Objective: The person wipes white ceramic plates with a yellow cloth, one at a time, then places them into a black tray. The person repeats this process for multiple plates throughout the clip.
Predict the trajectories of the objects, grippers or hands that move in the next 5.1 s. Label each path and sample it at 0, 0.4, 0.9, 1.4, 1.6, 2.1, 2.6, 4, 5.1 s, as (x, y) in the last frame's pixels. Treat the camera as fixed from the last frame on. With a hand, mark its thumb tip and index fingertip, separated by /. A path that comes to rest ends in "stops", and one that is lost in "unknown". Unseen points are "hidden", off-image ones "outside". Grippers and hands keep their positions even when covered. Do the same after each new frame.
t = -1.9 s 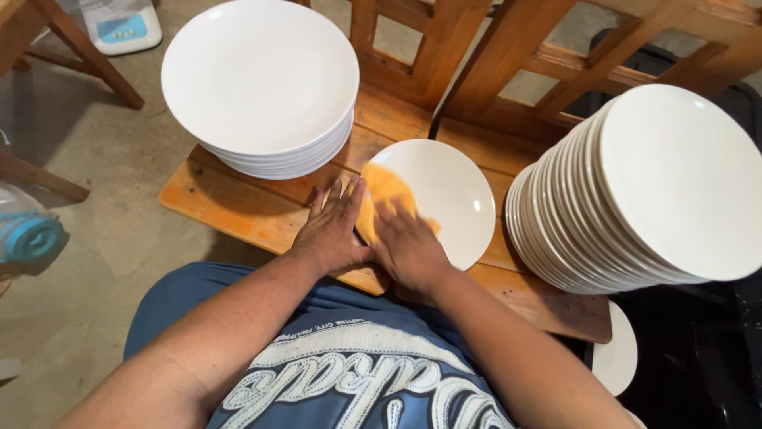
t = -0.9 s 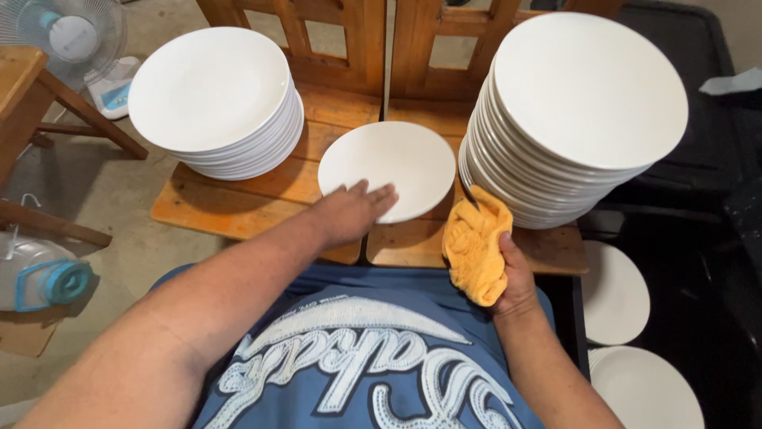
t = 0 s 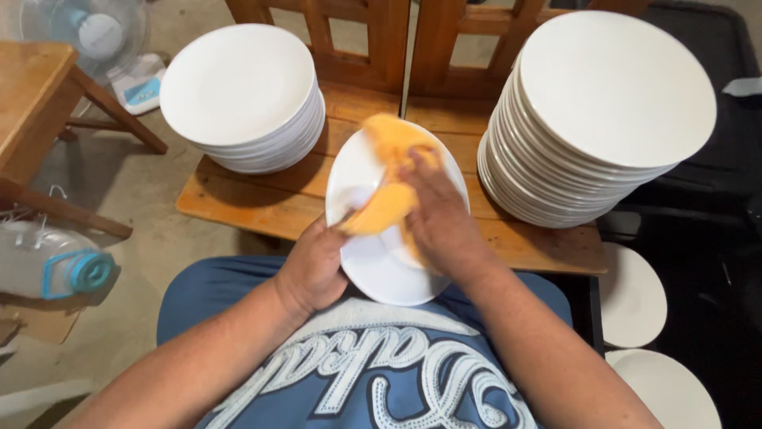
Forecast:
yellow cloth: (393, 173) (459, 185) (430, 203) (370, 107) (445, 165) (407, 157) (405, 214) (484, 185) (484, 185)
white ceramic plate: (396, 214) (395, 210) (386, 218) (402, 226) (390, 216) (398, 220) (363, 197) (586, 321) (668, 411)
left hand: (355, 219)/(377, 203) (363, 221)/(381, 198) (362, 228)/(377, 197) (383, 252)/(397, 222) (368, 250)/(385, 219) (347, 201)/(383, 194) (293, 189)/(334, 178) (518, 320)/(580, 340) (456, 264)/(489, 217)
right hand: (410, 214)/(402, 171) (459, 212)/(476, 174) (435, 211)/(445, 186) (399, 138)/(407, 99) (456, 168)/(453, 174) (406, 197)/(421, 173) (427, 246)/(416, 207) (671, 344)/(641, 320) outside

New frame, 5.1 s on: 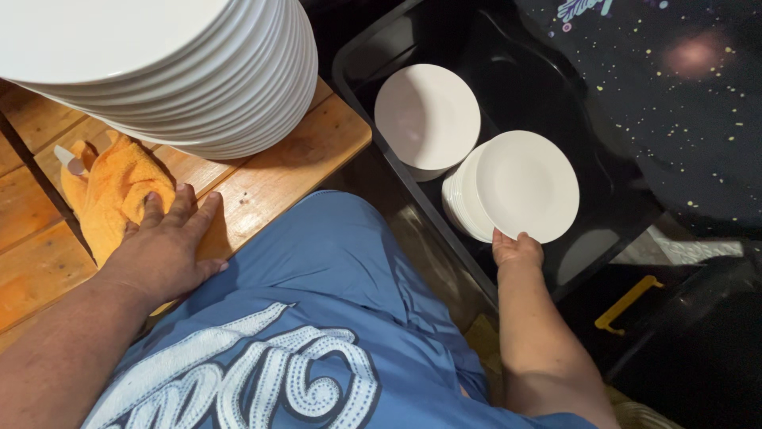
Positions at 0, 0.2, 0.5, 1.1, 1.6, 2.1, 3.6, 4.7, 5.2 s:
yellow cloth: (119, 193) (119, 193) (119, 193) (119, 193) (119, 193) (119, 193) (119, 193) (60, 229) (224, 307)
white ceramic plate: (527, 187) (521, 189) (514, 189) (515, 190) (513, 190) (510, 189) (514, 188) (459, 207) (459, 207)
right hand: (528, 237)/(517, 228) (524, 237)/(514, 230) (512, 233)/(509, 233) (513, 234)/(512, 237) (503, 234)/(511, 238) (491, 228)/(498, 229) (470, 225)/(481, 204) (431, 170)/(446, 141) (237, 218)/(213, 248)

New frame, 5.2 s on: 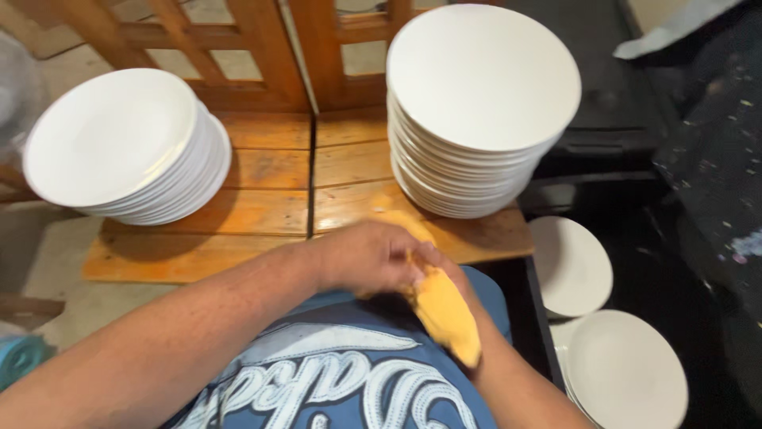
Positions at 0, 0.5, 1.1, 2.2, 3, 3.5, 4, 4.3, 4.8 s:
yellow cloth: (438, 298) (398, 250) (379, 251) (416, 257) (297, 214) (308, 164) (267, 222) (356, 216) (309, 199)
white ceramic plate: (109, 136) (119, 142) (99, 155) (311, 206) (293, 203) (288, 203) (291, 199) stops
left hand: (414, 278)/(428, 254) (126, 147)/(64, 119) (40, 190)/(16, 177) (258, 215)/(254, 199) (275, 261)/(237, 199) (276, 270)/(246, 198) (278, 269)/(234, 195) (277, 273)/(237, 196) (279, 270)/(247, 205)
right hand: (434, 243)/(400, 252) (389, 282)/(396, 239) (387, 281)/(385, 240) (450, 239)/(421, 229) (310, 229)/(313, 184) (306, 185)/(305, 150) (282, 257)/(261, 234) (359, 196)/(363, 185) (315, 250)/(310, 214)

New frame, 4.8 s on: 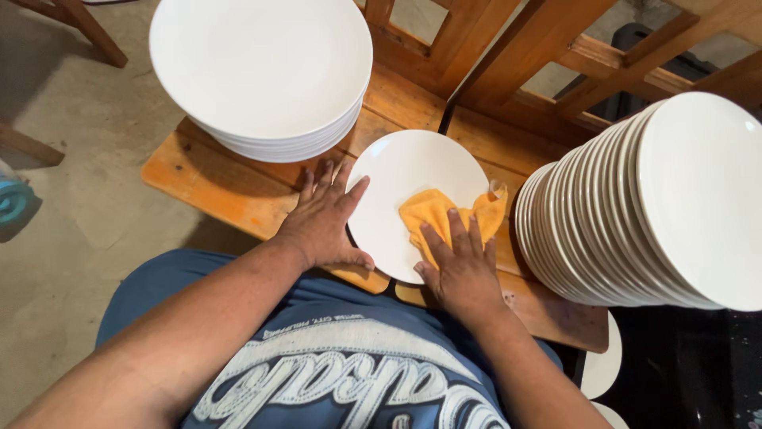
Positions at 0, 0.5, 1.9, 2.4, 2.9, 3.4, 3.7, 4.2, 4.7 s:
yellow cloth: (446, 218) (468, 149) (420, 216) (423, 218) (438, 160) (439, 236) (469, 178) (401, 236) (515, 313)
left hand: (372, 270)/(363, 177) (379, 270)/(370, 181) (376, 271)/(359, 166) (373, 267)/(363, 166) (370, 273)/(365, 172) (374, 277)/(363, 169) (373, 279)/(366, 171) (372, 276)/(361, 168) (384, 298)/(421, 232)
right hand: (417, 267)/(426, 224) (431, 165)/(461, 135) (412, 262)/(398, 231) (411, 260)/(402, 230) (403, 175)/(420, 140) (439, 289)/(423, 249) (447, 191)/(456, 163) (393, 292)/(382, 253) (569, 322)/(536, 292)

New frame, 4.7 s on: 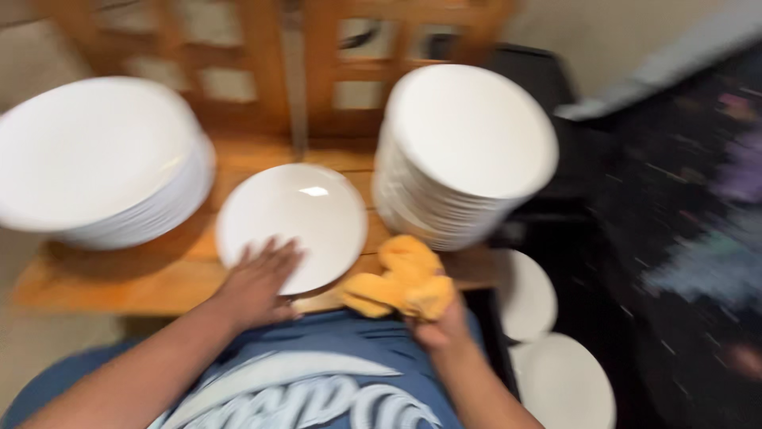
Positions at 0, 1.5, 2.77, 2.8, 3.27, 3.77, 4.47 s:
yellow cloth: (400, 281) (325, 242) (283, 233) (282, 222) (345, 262) (281, 217) (337, 253)
white ceramic plate: (292, 229) (288, 272) (303, 272) (299, 271) (259, 253) (294, 267) (252, 221)
left hand: (294, 320)/(303, 252) (252, 287)/(288, 270) (289, 313)/(301, 293) (287, 314)/(302, 295) (229, 291)/(255, 258) (222, 273)/(270, 252) (230, 311)/(231, 277)
right hand: (438, 268)/(409, 258) (320, 262)/(314, 224) (256, 282)/(234, 228) (259, 266)/(236, 215) (340, 247)/(329, 240) (274, 270)/(261, 236) (338, 257)/(357, 222)

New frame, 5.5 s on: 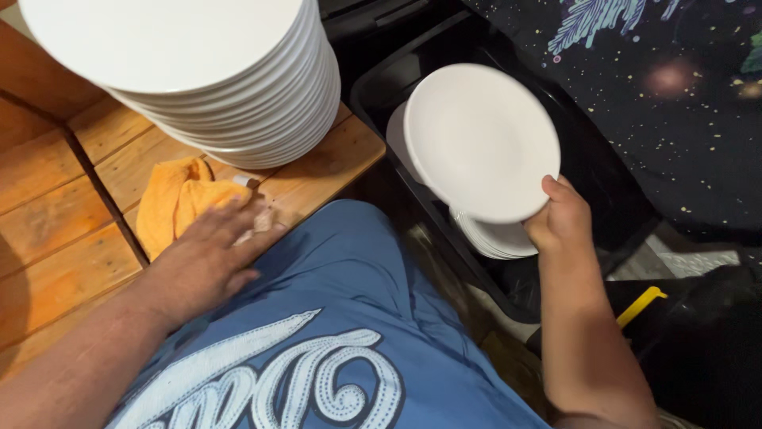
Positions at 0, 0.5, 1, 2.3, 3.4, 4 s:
yellow cloth: (181, 203) (181, 203) (181, 203) (181, 203) (167, 213) (167, 234)
white ceramic plate: (506, 235) (506, 235) (506, 235) (521, 192) (457, 213) (457, 213)
white ceramic plate: (482, 143) (452, 125) (444, 128) (431, 140) stops
left hand: (261, 283)/(286, 221) (250, 282)/(257, 221) (251, 283)/(256, 223) (246, 286)/(252, 224) (232, 273)/(229, 211) (153, 293)/(154, 267)
right hand: (543, 175)/(530, 162) (465, 167)/(469, 161) (455, 171)/(456, 165) (477, 187)/(478, 183) (461, 186)/(492, 163) (159, 257)/(148, 250)

